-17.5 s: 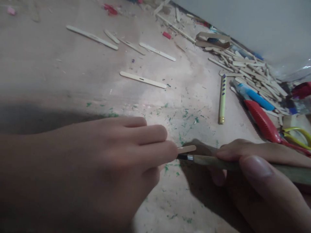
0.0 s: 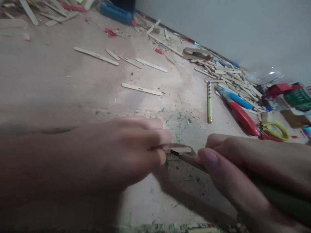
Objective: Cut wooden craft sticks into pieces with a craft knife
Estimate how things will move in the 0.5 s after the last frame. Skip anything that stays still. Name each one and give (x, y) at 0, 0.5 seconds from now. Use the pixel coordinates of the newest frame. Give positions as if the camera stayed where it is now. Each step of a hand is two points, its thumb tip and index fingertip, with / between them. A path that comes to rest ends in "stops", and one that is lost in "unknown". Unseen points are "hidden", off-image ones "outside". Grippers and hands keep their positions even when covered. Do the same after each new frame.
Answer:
left hand: (156, 146)/(158, 164) (134, 149)/(144, 160)

